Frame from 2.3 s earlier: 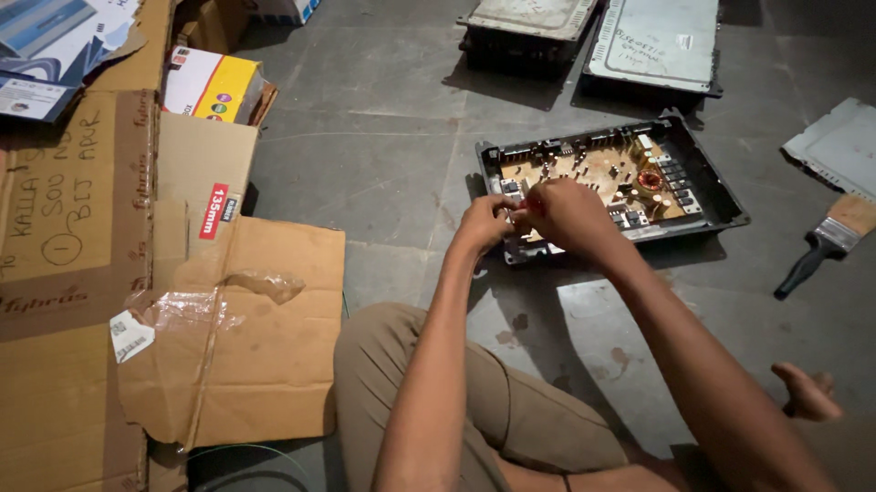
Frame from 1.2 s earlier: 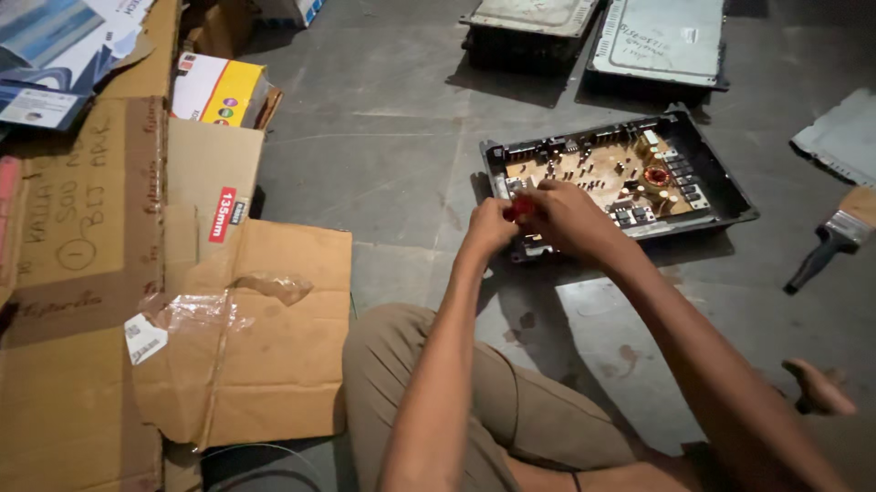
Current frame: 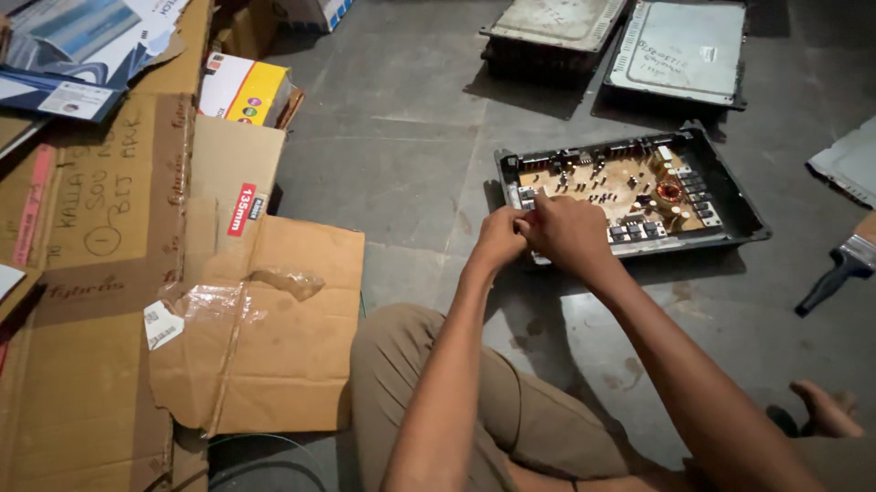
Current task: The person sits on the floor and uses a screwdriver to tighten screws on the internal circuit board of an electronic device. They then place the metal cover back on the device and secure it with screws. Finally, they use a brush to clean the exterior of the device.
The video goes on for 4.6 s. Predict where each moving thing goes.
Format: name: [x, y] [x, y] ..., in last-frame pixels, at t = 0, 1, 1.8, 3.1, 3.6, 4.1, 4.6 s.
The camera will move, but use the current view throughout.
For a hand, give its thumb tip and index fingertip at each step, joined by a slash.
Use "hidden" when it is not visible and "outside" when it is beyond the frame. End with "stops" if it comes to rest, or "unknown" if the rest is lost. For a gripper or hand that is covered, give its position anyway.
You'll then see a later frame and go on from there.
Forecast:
open black amplifier with circuit board: [630, 193] [630, 193] [616, 196] [612, 185] stops
red-handled screwdriver: [532, 219] [539, 214] [616, 273] [643, 189] [633, 199] [622, 209] [610, 221]
left hand: [524, 224]/[531, 214] [517, 236]/[540, 226] [511, 214]/[501, 219] [540, 211]/[552, 204] [538, 199]/[542, 184] [543, 194]/[552, 191] [566, 198]/[570, 206]
right hand: [521, 226]/[540, 214] [526, 215]/[553, 218] [597, 254]/[610, 269] [656, 165]/[663, 176] [555, 215]/[558, 210] [567, 201]/[566, 199] [590, 191]/[582, 197]

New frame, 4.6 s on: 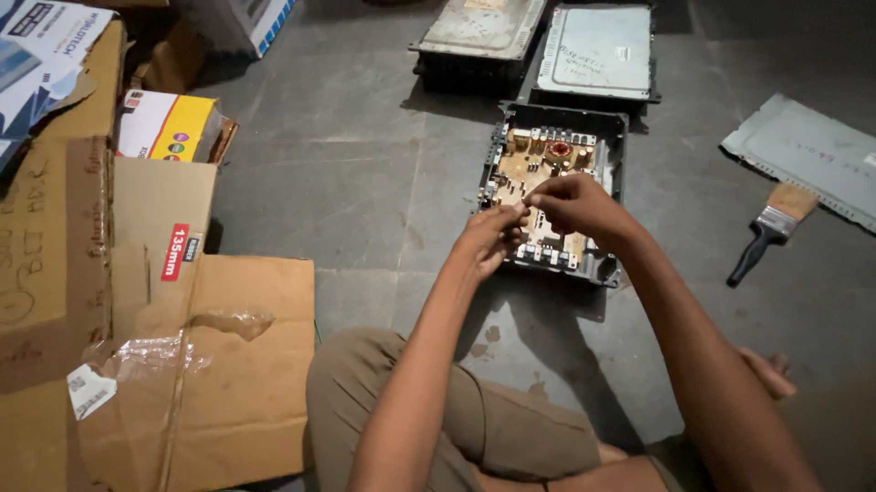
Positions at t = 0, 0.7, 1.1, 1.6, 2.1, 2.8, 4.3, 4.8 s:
red-handled screwdriver: [560, 225] [557, 193] [558, 206] [551, 242] [542, 237] [529, 230] stops
left hand: [518, 205]/[522, 212] [520, 209]/[523, 211] [525, 216]/[523, 219] [498, 206]/[496, 211] [500, 210]/[498, 214] [521, 233]/[516, 218] [526, 243]/[540, 228] [533, 240]/[532, 225]
right hand: [537, 197]/[532, 204] [539, 208]/[536, 193] [539, 217]/[526, 212] [550, 247]/[535, 246] [542, 240]/[544, 238] [529, 242]/[535, 212] [523, 219]/[550, 221] [534, 239]/[550, 222]

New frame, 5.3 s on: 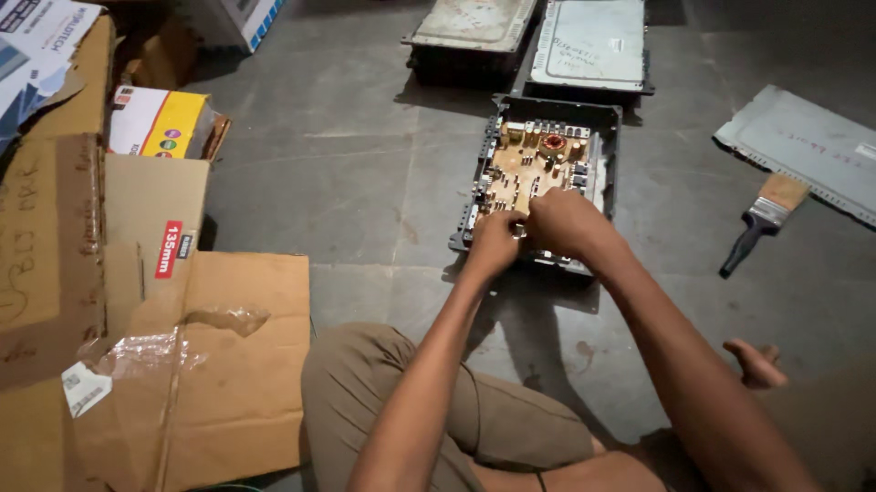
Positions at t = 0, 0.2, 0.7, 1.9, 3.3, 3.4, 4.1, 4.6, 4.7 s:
red-handled screwdriver: hidden hidden hidden [522, 226] [535, 217] [536, 217] [534, 221] [534, 197] [533, 196]
left hand: [529, 232]/[530, 216] [532, 238]/[529, 221] [526, 236]/[526, 219] [527, 235]/[529, 219] [510, 216]/[512, 214] [498, 206]/[508, 205] [482, 188]/[496, 193] [490, 198]/[501, 197] [492, 198]/[500, 197]
right hand: [530, 241]/[546, 228] [525, 230]/[547, 223] [528, 230]/[538, 224] [526, 235]/[544, 225] [520, 224]/[539, 219] [520, 226]/[538, 219] [520, 232]/[535, 221] [533, 194]/[538, 191] [535, 193]/[529, 185]

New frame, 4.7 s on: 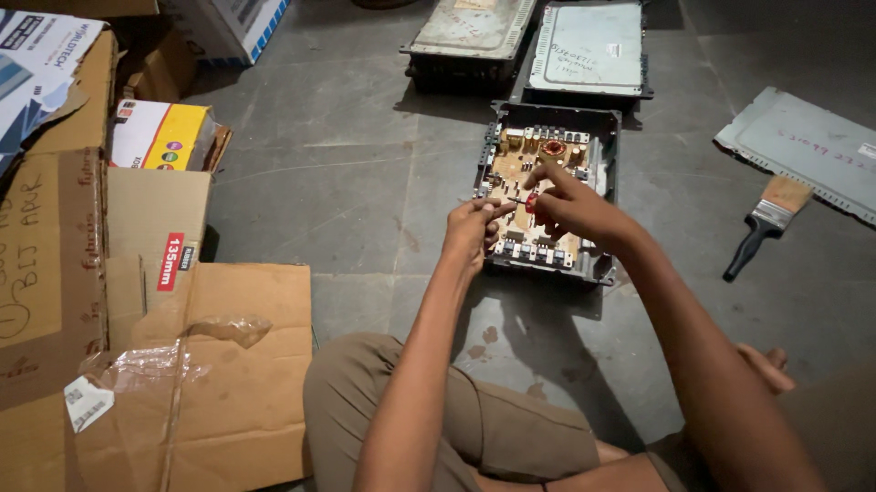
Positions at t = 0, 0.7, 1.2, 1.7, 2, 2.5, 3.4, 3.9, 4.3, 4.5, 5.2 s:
red-handled screwdriver: [532, 204] [547, 206] [547, 203] [546, 207] [549, 205] [548, 221] [515, 239] [509, 233] [505, 228] [497, 218] [501, 218]
left hand: [491, 204]/[499, 204] [503, 199]/[503, 205] [507, 202]/[510, 208] [504, 201]/[508, 217] [507, 201]/[508, 217] [514, 216]/[502, 220] [487, 216]/[481, 217] [483, 214]/[478, 214] [500, 235]/[493, 206] [502, 240]/[489, 197] [498, 235]/[494, 220]
right hand: [535, 200]/[529, 193] [528, 212]/[516, 205] [526, 210]/[516, 208] [526, 214]/[515, 209] [527, 213]/[515, 207] [534, 229]/[526, 224] [513, 249]/[505, 243] [504, 253]/[502, 238] [512, 236]/[506, 198] [490, 228]/[494, 201] [496, 229]/[506, 211]

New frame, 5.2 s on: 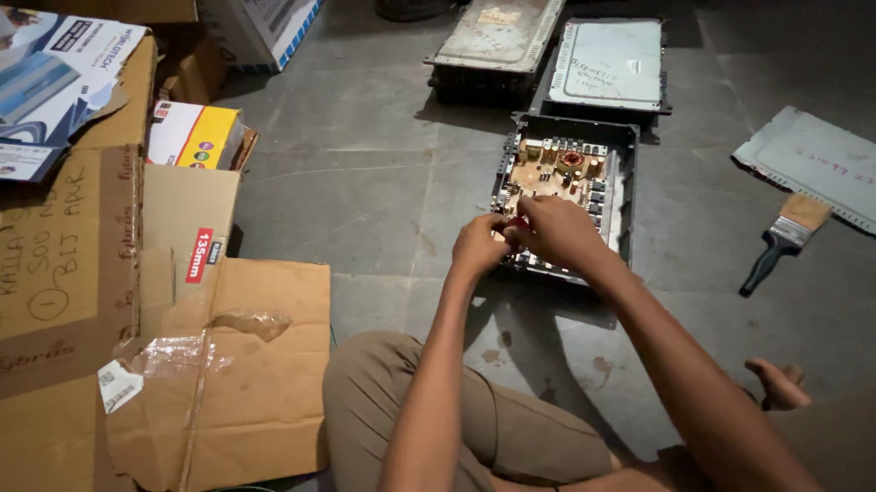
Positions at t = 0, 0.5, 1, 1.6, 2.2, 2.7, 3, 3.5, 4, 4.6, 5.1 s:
left hand: [513, 243]/[509, 229] [513, 240]/[511, 228] [502, 240]/[497, 224] [503, 245]/[500, 229] [487, 256]/[487, 240] [480, 260]/[487, 242] [498, 249]/[504, 229] [508, 252]/[514, 228] [514, 247]/[512, 232] [509, 241]/[515, 225] [519, 247]/[513, 232]
right hand: [512, 236]/[523, 220] [511, 236]/[519, 227] [511, 245]/[510, 232] [505, 242]/[509, 228] [506, 256]/[512, 241] [505, 254]/[510, 246] [513, 247]/[525, 235] [528, 243]/[523, 221] [511, 240]/[525, 231] [511, 232]/[534, 226] [523, 232]/[541, 229]

